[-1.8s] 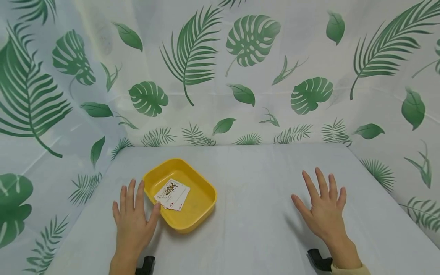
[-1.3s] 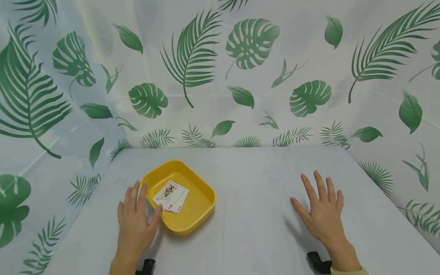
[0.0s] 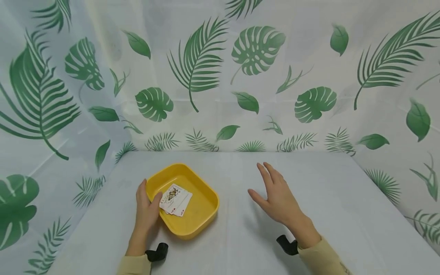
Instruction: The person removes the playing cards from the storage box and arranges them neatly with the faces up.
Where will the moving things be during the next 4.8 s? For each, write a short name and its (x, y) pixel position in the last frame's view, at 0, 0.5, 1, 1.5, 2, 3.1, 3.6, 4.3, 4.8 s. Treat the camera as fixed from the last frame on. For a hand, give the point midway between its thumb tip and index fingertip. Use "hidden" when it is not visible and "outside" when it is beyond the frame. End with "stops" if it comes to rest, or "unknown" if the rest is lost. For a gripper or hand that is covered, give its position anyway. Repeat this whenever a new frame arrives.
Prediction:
colored joker playing card: (172, 196) (172, 196) (172, 196) (172, 196) (172, 196) (172, 196) (168, 199) (164, 201) (163, 202)
right hand: (261, 177) (235, 172) (214, 169) (198, 168) (184, 173) (172, 184) (174, 194) (173, 200) (173, 201)

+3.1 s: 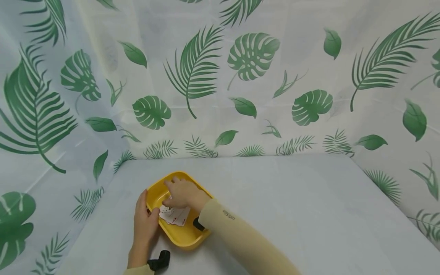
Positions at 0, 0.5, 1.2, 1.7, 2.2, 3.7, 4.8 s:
colored joker playing card: (168, 206) (168, 207) (163, 209) (163, 210) (162, 202) (198, 182) (230, 189)
right hand: (172, 192) (174, 201) (173, 208) (173, 209) (172, 201) (202, 190) (235, 192)

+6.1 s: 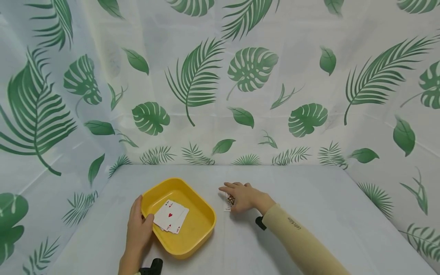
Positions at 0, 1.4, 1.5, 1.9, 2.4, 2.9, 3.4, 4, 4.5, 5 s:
ace of hearts playing card: (170, 215) (170, 215) (170, 215) (170, 215) (170, 215) (163, 219) (161, 219) (161, 215) (165, 201) (171, 190)
right hand: (232, 198) (189, 178) (184, 180) (169, 189) (166, 203) (167, 218) (169, 222) (169, 213) (170, 202) (175, 199)

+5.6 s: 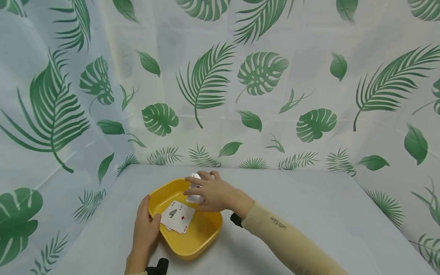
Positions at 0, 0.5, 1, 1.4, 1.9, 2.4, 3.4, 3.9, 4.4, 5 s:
ace of hearts playing card: (195, 189) (214, 189) (230, 193) (245, 199) (257, 205) stops
right hand: (198, 200) (216, 199) (235, 201) (249, 202) (261, 205) (262, 207) (257, 192) (235, 186) (206, 181) (180, 190)

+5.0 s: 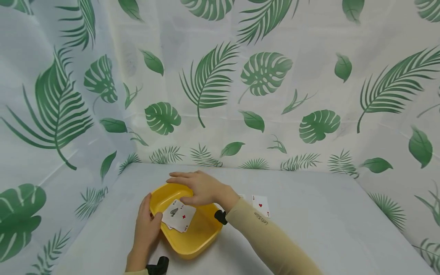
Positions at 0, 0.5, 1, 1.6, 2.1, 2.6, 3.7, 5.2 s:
ace of diamonds playing card: (184, 217) (184, 217) (184, 217) (178, 221) (177, 217) (176, 213) (204, 189) (278, 208)
right hand: (182, 189) (173, 201) (179, 218) (178, 222) (182, 220) (181, 216) (208, 196) (282, 213)

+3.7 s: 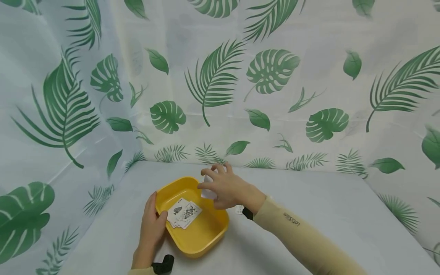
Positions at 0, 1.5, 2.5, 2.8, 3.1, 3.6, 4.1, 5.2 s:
ace of diamonds playing card: (209, 188) (284, 208) (288, 209) stops
right hand: (213, 195) (288, 213) (290, 208) (290, 209) (291, 210) (277, 195) (258, 185) (187, 193)

